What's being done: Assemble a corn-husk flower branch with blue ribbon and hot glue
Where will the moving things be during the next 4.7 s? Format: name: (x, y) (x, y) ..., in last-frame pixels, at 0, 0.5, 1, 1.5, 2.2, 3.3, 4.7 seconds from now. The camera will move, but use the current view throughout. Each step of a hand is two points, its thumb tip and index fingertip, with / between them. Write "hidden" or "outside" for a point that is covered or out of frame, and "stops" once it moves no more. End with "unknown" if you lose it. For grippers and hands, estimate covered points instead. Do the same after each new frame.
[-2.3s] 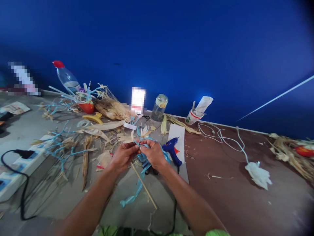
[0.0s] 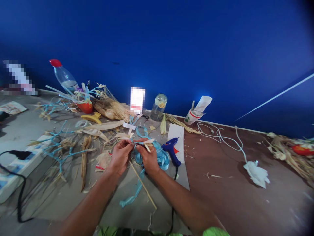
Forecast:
right hand: (137, 146)/(137, 143) (136, 146)/(136, 148) (135, 146)/(136, 149) (134, 146)/(136, 146) (137, 147)/(139, 145) (139, 148)/(140, 151) (138, 147)/(141, 149)

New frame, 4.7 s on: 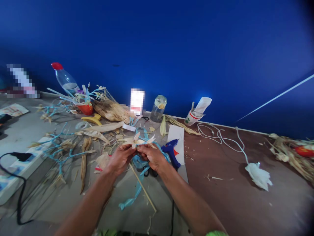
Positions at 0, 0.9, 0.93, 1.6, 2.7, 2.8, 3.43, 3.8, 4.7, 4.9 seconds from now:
left hand: (139, 148)/(137, 148) (137, 149)/(137, 148) (137, 148)/(137, 148) (139, 148)/(135, 150) (138, 148)/(138, 146) (137, 149)/(137, 146) (133, 145)/(134, 145) (135, 145)/(134, 146) (136, 144)/(137, 148) (137, 145)/(140, 142)

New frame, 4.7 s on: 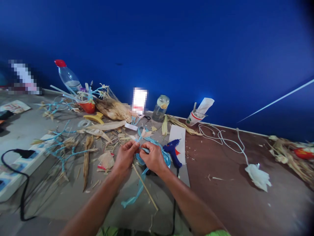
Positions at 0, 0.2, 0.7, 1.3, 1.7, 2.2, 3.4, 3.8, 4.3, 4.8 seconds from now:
left hand: (139, 143)/(139, 147) (141, 145)/(143, 141) (141, 146)/(140, 146) (138, 142)/(139, 143) (138, 143)/(135, 141) (140, 144)/(137, 141) (140, 147)/(139, 145) (140, 147)/(138, 145) stops

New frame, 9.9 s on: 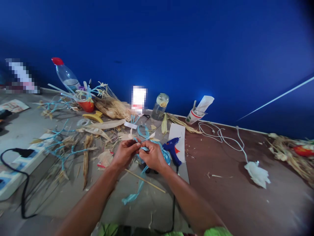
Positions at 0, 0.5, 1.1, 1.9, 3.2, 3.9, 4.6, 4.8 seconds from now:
corn-husk flower branch with blue-wrapped stems: (138, 140) (138, 140) (138, 141) (137, 140) (121, 134) (126, 134) (128, 136) (130, 138)
long light-blue ribbon: (157, 155) (157, 155) (156, 156) (157, 156) (157, 151) (152, 148) stops
left hand: (141, 144)/(141, 143) (140, 146)/(140, 141) (140, 144)/(137, 140) (138, 142)/(135, 140) (124, 137)/(121, 132) (129, 137)/(127, 135) (133, 139)/(129, 136) (133, 140)/(130, 136)
right hand: (142, 151)/(139, 153) (142, 149)/(141, 151) (142, 148)/(140, 149) (139, 147)/(139, 149) (173, 112)/(170, 107) (155, 142)/(152, 135) (149, 167)/(152, 161) (151, 169)/(154, 160)

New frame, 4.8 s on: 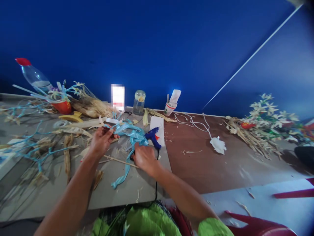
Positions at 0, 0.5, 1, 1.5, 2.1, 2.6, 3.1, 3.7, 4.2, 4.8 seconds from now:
corn-husk flower branch with blue-wrapped stems: (111, 128) (113, 129) (118, 134) (122, 135) (123, 138) (121, 136) (119, 133) (117, 131) stops
long light-blue ribbon: (136, 136) (136, 136) (134, 139) (136, 140) (135, 142) (132, 146) (134, 143) (130, 147) stops
black-handled scissors: (133, 155) (142, 151) stops
single corn-husk flower on a short stem: hidden hidden hidden hidden hidden (115, 114) (127, 99) (134, 124) stops
left hand: (114, 129)/(111, 127) (116, 130)/(113, 129) (119, 137)/(119, 136) (123, 139)/(123, 139) (126, 143)/(127, 143) (122, 140)/(124, 141) (121, 137)/(123, 138) (122, 132)/(121, 134) stops
right hand: (134, 154)/(136, 148) (143, 145)/(144, 144) (139, 119)/(137, 119) (132, 123)/(131, 121) (124, 120)/(124, 122) (114, 117)/(116, 118) (122, 106)/(123, 109) (126, 132)/(127, 135) stops

